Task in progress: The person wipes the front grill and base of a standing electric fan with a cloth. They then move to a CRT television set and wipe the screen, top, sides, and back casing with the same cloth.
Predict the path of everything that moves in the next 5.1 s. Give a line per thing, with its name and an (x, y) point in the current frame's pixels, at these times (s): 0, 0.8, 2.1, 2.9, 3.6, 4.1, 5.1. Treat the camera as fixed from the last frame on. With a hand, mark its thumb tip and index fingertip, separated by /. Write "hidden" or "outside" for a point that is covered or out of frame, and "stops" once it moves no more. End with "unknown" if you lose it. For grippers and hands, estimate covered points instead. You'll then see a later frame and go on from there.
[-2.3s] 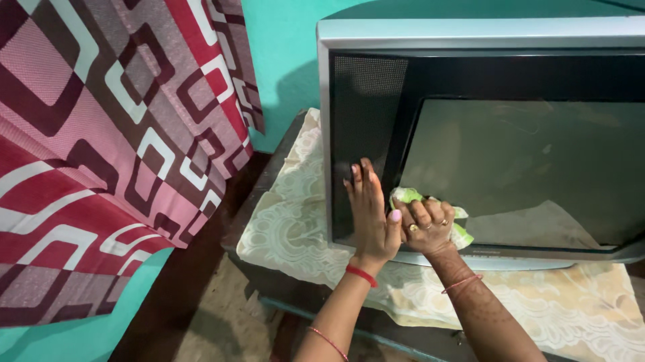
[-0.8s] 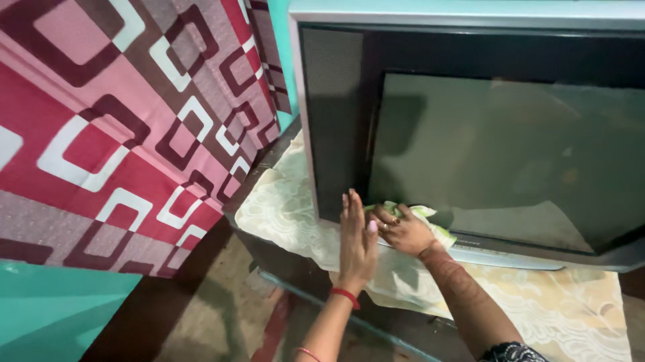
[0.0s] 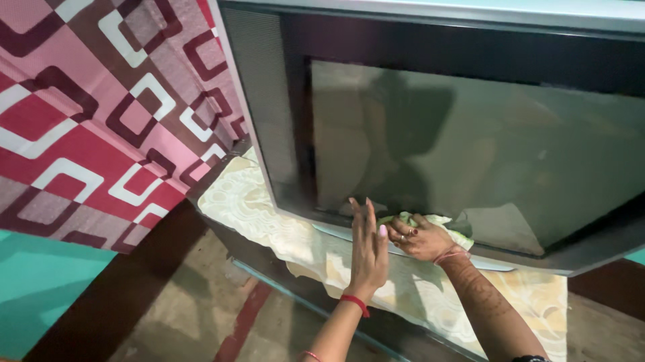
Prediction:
green and white cleaning cloth: (433, 225) (485, 228) (505, 145) (438, 181) (441, 227) (516, 145) (467, 205)
left hand: (383, 229)/(366, 200) (442, 231)/(416, 201) (390, 170)/(375, 130) (400, 184)/(387, 145) (394, 195)/(379, 158) (440, 123)/(425, 78) (442, 147)/(439, 106)
right hand: (404, 245)/(392, 234) (451, 247)/(435, 230) (470, 139)/(482, 105) (399, 182)/(396, 168) (400, 235)/(394, 221) (519, 132)/(528, 95) (442, 201)/(440, 187)

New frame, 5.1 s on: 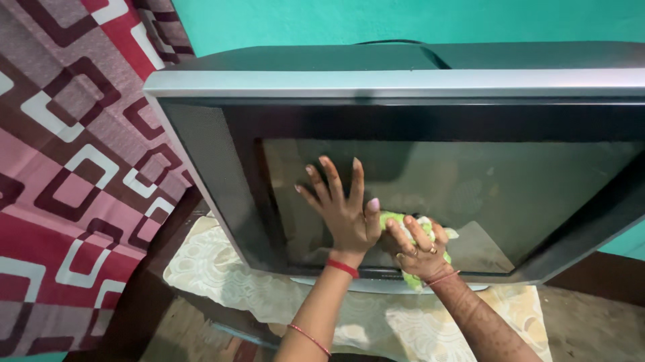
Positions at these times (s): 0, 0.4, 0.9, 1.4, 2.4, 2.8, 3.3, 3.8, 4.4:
green and white cleaning cloth: (415, 236) (418, 250) (449, 205) (440, 198) (484, 255) (503, 179) (481, 204) (466, 232) (483, 288)
left hand: (373, 199)/(357, 161) (384, 207)/(364, 174) (399, 197)/(389, 159) (405, 200)/(386, 157) (407, 201)/(399, 166) (432, 204)/(423, 166) (433, 207)/(418, 165) (435, 207)/(419, 165) (436, 200)/(426, 166)
right hand: (392, 237)/(386, 226) (395, 259)/(381, 250) (426, 221)/(405, 207) (405, 206)/(402, 196) (437, 269)/(428, 259) (487, 176)/(491, 154) (453, 213)/(447, 200) (431, 242)/(431, 237) (441, 301)/(431, 293)

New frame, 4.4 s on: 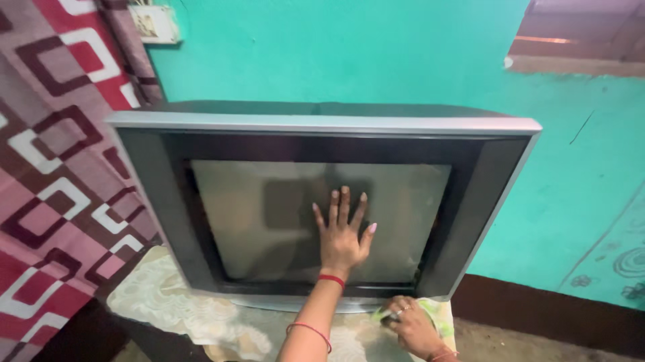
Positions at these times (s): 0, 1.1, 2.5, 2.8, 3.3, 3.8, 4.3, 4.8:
green and white cleaning cloth: (428, 314) (242, 177) (313, 176) (350, 183) (438, 191) (516, 190) (571, 171) (594, 167)
left hand: (375, 225)/(364, 195) (213, 150)/(208, 133) (267, 122)/(266, 125) (313, 125)/(307, 127) (393, 126)/(380, 133) (444, 132)/(418, 134) (543, 112)/(511, 123) (550, 109)/(524, 122)
right hand: (391, 327)/(382, 319) (230, 142)/(211, 119) (291, 129)/(287, 116) (327, 132)/(324, 119) (428, 137)/(422, 123) (518, 135)/(511, 126) (564, 121)/(553, 110) (589, 120)/(574, 110)

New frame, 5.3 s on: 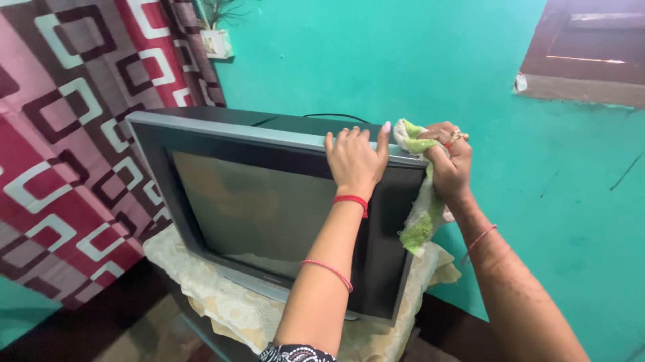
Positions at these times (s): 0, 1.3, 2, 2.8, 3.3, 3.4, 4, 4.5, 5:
green and white cleaning cloth: (423, 189) (419, 152) (423, 149) (388, 191) (458, 200) (460, 199) (447, 216) (435, 253) (405, 278)
left hand: (386, 126)/(365, 138) (353, 121)/(341, 113) (354, 127)/(341, 118) (356, 150)/(301, 145) (446, 172)/(416, 157) (471, 173)/(435, 164) (485, 187)/(414, 167) (474, 252)/(408, 240) (441, 281)/(382, 298)
right hand: (430, 148)/(419, 141) (411, 124)/(407, 114) (417, 130)/(412, 115) (376, 166)/(373, 150) (431, 199)/(452, 189) (433, 203)/(458, 197) (428, 238)/(449, 238) (443, 302)/(444, 283) (419, 329)/(418, 315)

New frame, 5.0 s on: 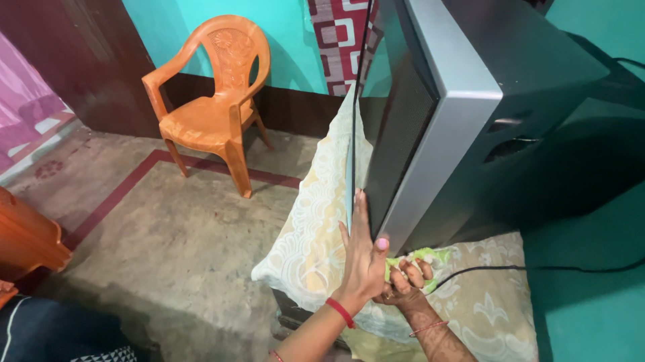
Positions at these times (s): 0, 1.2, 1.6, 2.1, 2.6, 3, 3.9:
green and white cleaning cloth: (418, 263) (464, 177) (445, 140) (465, 168) (429, 178) (444, 170) (439, 181)
left hand: (384, 238)/(360, 196) (432, 64)/(409, 18) (405, 61)/(428, 64) (405, 42)/(424, 22) (423, 47)/(427, 13) (424, 54)/(441, 21) (431, 69)/(457, 44)
right hand: (371, 281)/(383, 280) (490, 170)/(483, 137) (441, 144)/(456, 107) (432, 120)/(436, 103) (453, 119)/(450, 108) (478, 126)/(493, 92) (462, 128)/(481, 116)

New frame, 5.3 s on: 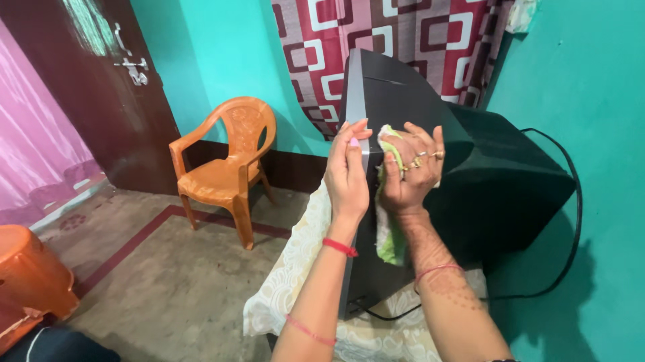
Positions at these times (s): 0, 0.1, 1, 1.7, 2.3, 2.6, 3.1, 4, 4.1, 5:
green and white cleaning cloth: (391, 196) (401, 193) (454, 202) (406, 254) (404, 231) (407, 221) (393, 234) (386, 233) (386, 241) (354, 289)
left hand: (352, 143)/(363, 126) (352, 142)/(366, 125) (346, 142)/(356, 130) (354, 155)/(363, 141) (357, 161)/(366, 147) (359, 154)/(370, 145) (357, 157)/(366, 148) (350, 167)/(364, 158) (348, 169)/(363, 161) (344, 186)/(317, 155)
right hand: (389, 154)/(385, 139) (405, 148)/(401, 134) (478, 152)/(486, 155) (434, 206)/(439, 195) (418, 184)/(448, 173) (401, 189)/(416, 177) (390, 190)/(388, 191) (362, 211)/(369, 187) (360, 223)/(366, 199) (350, 274)/(364, 256)

